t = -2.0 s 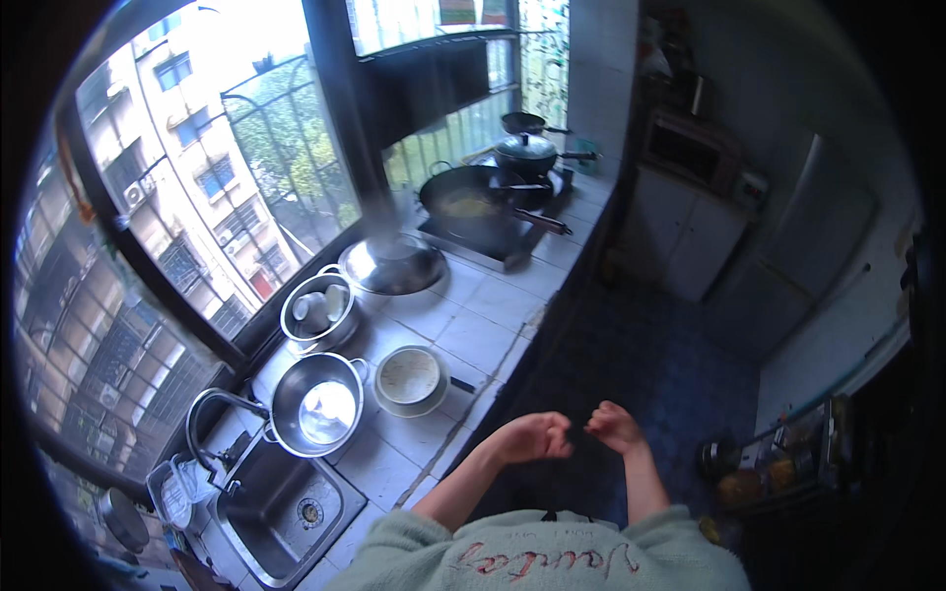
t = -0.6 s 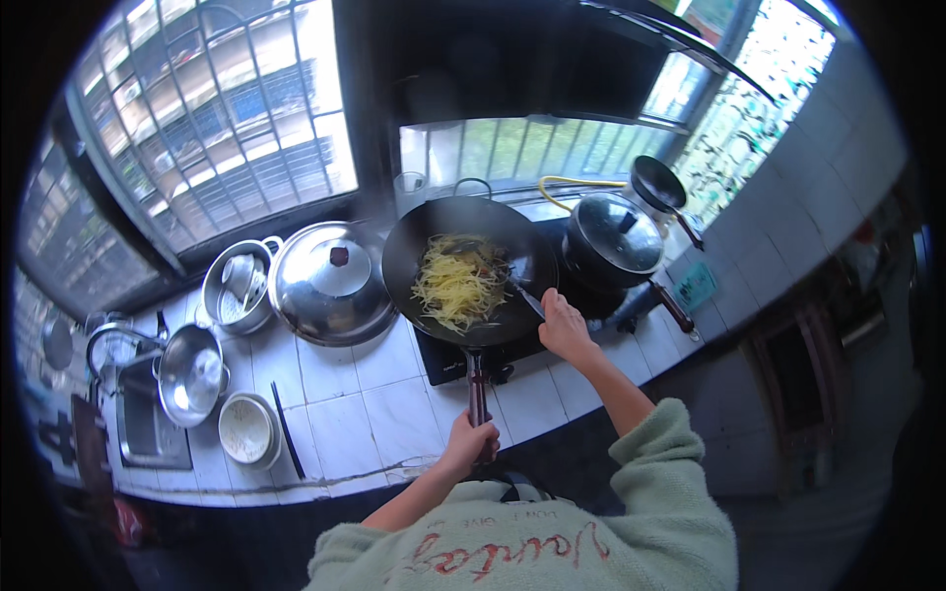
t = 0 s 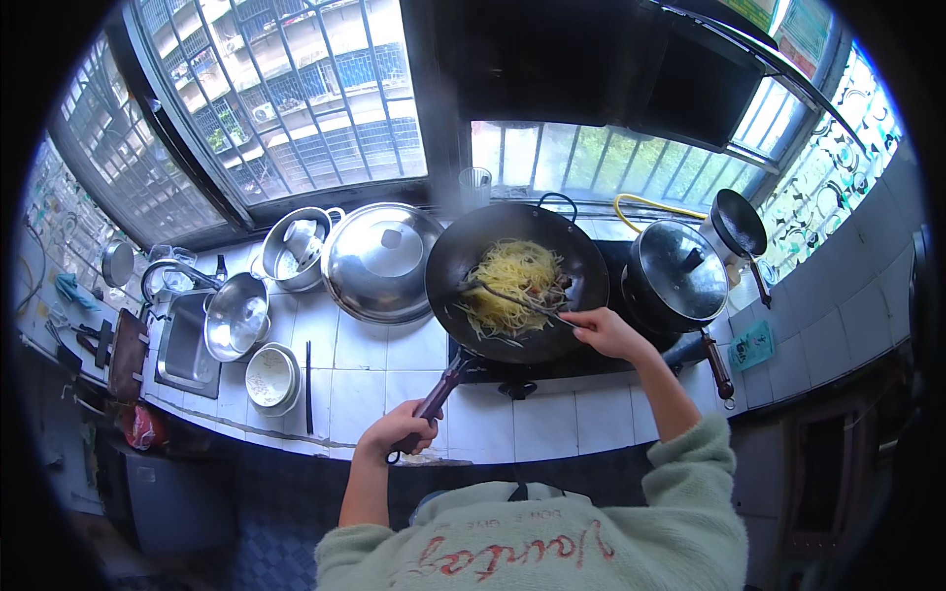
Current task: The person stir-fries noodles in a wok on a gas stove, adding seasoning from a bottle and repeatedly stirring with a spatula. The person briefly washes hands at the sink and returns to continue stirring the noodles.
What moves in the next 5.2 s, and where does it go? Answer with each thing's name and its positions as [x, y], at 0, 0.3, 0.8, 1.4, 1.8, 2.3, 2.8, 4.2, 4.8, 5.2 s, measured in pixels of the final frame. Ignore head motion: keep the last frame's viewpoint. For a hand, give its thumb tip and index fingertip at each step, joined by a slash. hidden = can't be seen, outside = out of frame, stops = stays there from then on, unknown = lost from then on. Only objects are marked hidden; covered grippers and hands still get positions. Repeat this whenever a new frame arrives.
metal spatula: [520, 303] [559, 330] [531, 292] [556, 263] [596, 264] [559, 289] [560, 259] [580, 273] [574, 250] [570, 255]
pile of yellow noodles: [513, 287] [506, 290] [500, 271] [495, 278] [492, 295] [485, 286] [484, 298] [497, 284] stops
left hand: [428, 435]/[436, 418] [456, 442]/[460, 424] [477, 441]/[479, 426] [467, 441]/[474, 424] stops
right hand: [578, 333]/[561, 316] [637, 365]/[618, 346] [577, 308]/[581, 305] [579, 274]/[593, 276] [633, 264]/[642, 261] [580, 297]/[594, 314] [604, 272]/[620, 271] [617, 283]/[637, 294] [593, 245]/[596, 244] [589, 254]/[602, 246]

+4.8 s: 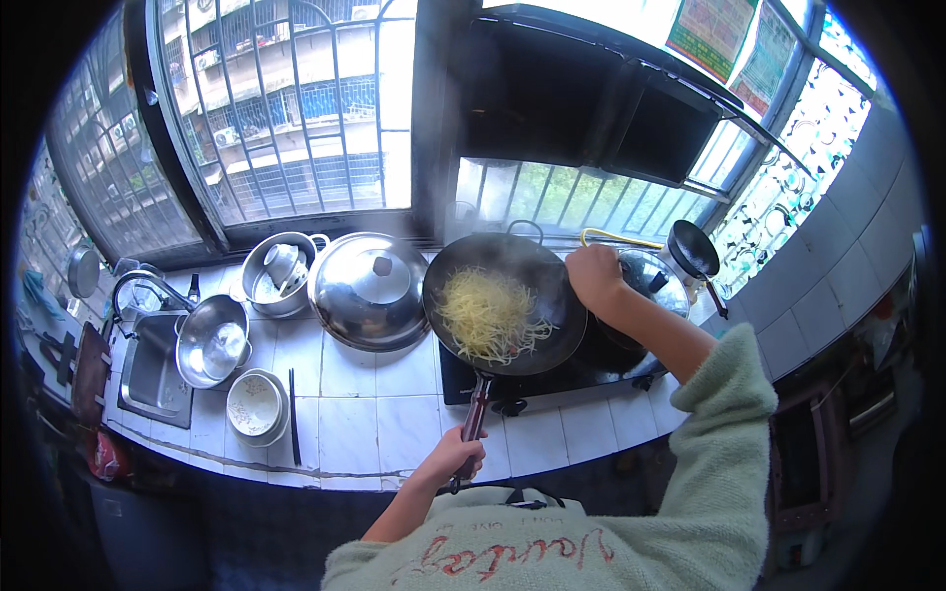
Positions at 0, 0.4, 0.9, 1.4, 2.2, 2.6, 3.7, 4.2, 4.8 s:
metal spatula: [553, 278] [545, 283] [512, 327] [584, 336] [526, 319] [568, 292] [532, 322] [566, 311] [534, 279]
pile of yellow noodles: [489, 313] [487, 313] [499, 324] [515, 319] [503, 301] [497, 304] [475, 306] [489, 306] [487, 313]
right hand: [581, 270]/[582, 269] [571, 279]/[581, 273] [583, 340]/[563, 324] [646, 346]/[635, 335] [568, 325]/[570, 326] [593, 287]/[597, 288] [561, 323]/[573, 331] [597, 315]/[613, 327] [579, 284]/[581, 281]

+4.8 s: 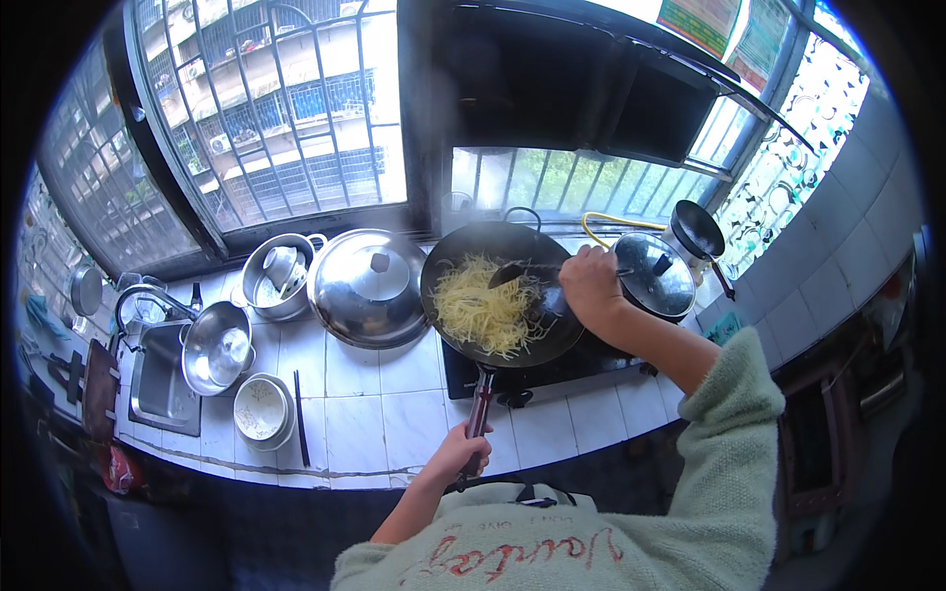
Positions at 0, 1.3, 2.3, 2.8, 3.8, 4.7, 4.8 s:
metal spatula: [532, 269] [517, 296] [547, 323] [546, 341] [540, 350] [528, 331] [534, 334]
pile of yellow noodles: [486, 306] [484, 315] [497, 305] [503, 304] stops
right hand: [578, 272]/[581, 268] [542, 319]/[533, 312] [590, 338]/[593, 336] [594, 362]/[589, 354] [578, 414]/[581, 400] [588, 365]/[577, 350] [597, 367]/[586, 352]

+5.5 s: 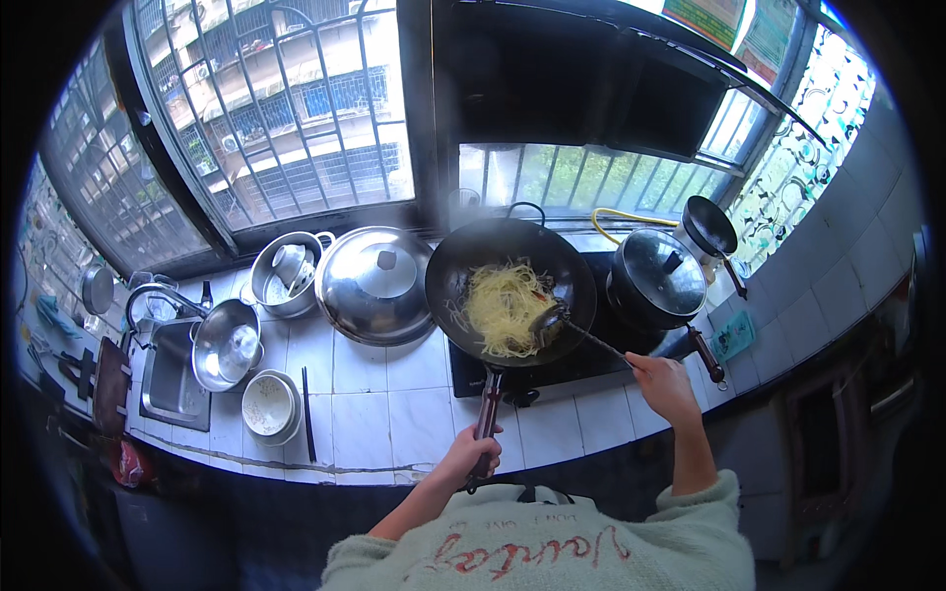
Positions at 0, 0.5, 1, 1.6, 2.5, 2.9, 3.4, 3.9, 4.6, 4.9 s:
metal spatula: [579, 331] [525, 319] [559, 303] [570, 344] [519, 319] [572, 338] [589, 272] [551, 277] [543, 329] [583, 337]
pile of yellow noodles: [507, 307] [505, 303] [507, 306] [507, 303] [505, 304] [511, 304] [509, 301] [501, 308] [521, 314] [529, 313]
left hand: [495, 448]/[497, 432] [495, 448]/[496, 431] [497, 449]/[498, 433] [495, 449]/[496, 431] [487, 445]/[488, 429] [474, 442]/[471, 428] stops
right hand: [633, 372]/[625, 354] [572, 354]/[563, 336] [599, 345]/[592, 325] [627, 374]/[617, 354] [560, 353]/[548, 352] [621, 369]/[601, 372] [607, 267]/[606, 263] [579, 290]/[572, 282] [590, 352]/[573, 347] [634, 377]/[615, 367]

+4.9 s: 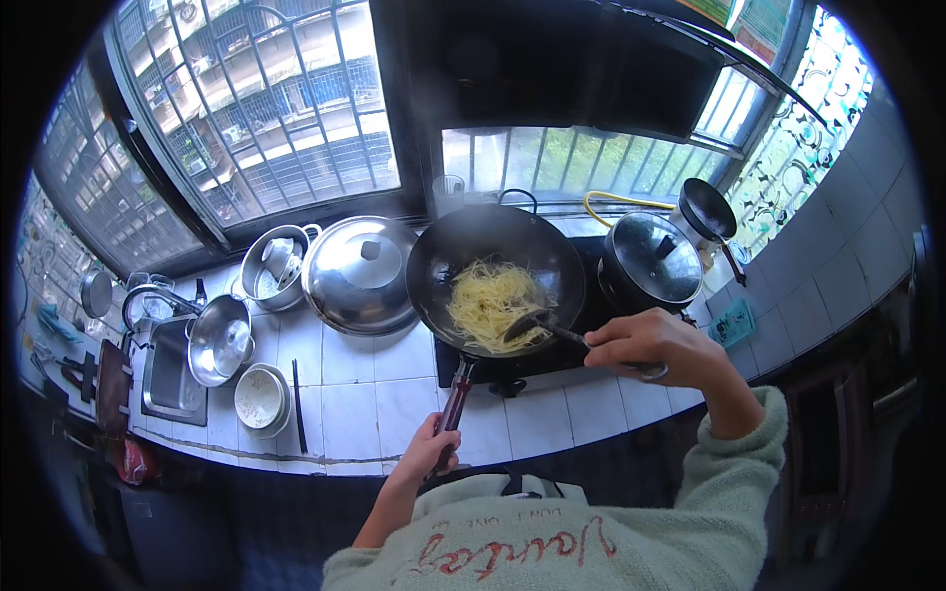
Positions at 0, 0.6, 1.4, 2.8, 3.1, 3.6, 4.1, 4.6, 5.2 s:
metal spatula: [556, 329] [566, 250] [574, 245] [530, 235] [488, 276] [515, 247] [532, 334] [500, 316] [531, 289]
pile of yellow noodles: [498, 304] [483, 275] [478, 300] [467, 300] [468, 304] [485, 309] [492, 306] [483, 291] [478, 267]
left hand: [456, 434]/[451, 421] [455, 434]/[450, 421] [442, 432]/[440, 420] [444, 434]/[442, 419] [441, 433]/[440, 418] [437, 430]/[435, 417] [439, 430]/[437, 416] stops
right hand: [612, 372]/[590, 362] [588, 254]/[585, 246] [594, 225]/[591, 227] [561, 218]/[555, 216] [528, 286]/[514, 279] [533, 258]/[530, 249] [593, 382]/[571, 374] [538, 362]/[518, 351] [567, 319]/[552, 313]

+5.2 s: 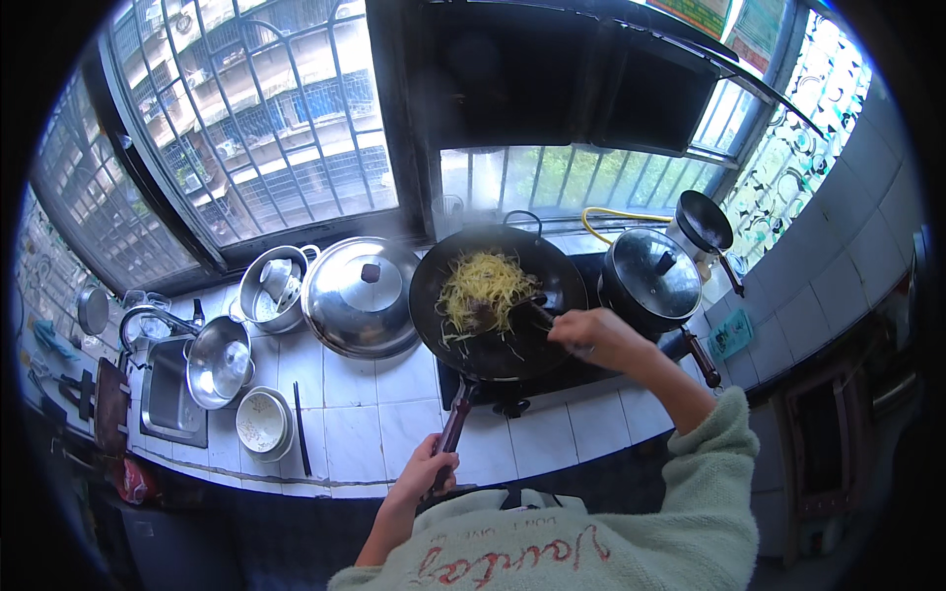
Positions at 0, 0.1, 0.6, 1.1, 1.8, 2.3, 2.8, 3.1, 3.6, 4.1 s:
metal spatula: [537, 313] [552, 296] [538, 282] [550, 271] [538, 305] [519, 271] [482, 336] [550, 351] [540, 334] [506, 323]
pile of yellow noodles: [483, 293] [486, 293] [478, 303] [480, 311] [466, 309] [470, 309] [489, 314] [507, 322] [506, 315] [493, 315]
left hand: [453, 456]/[449, 443] [454, 457]/[449, 443] [452, 458]/[449, 442] [452, 457]/[448, 442] [453, 458]/[450, 442] [454, 456]/[450, 443] [450, 456]/[447, 442] [452, 458]/[448, 444] [471, 460]/[464, 447] [482, 459]/[475, 446]
right hand: [572, 342]/[557, 337] [581, 308]/[572, 300] [579, 267]/[575, 268] [601, 259]/[593, 258] [581, 290]/[573, 291] [541, 267]/[535, 267] [538, 385]/[521, 383] [605, 406]/[586, 398] [575, 368]/[560, 359] [536, 325]/[530, 315]

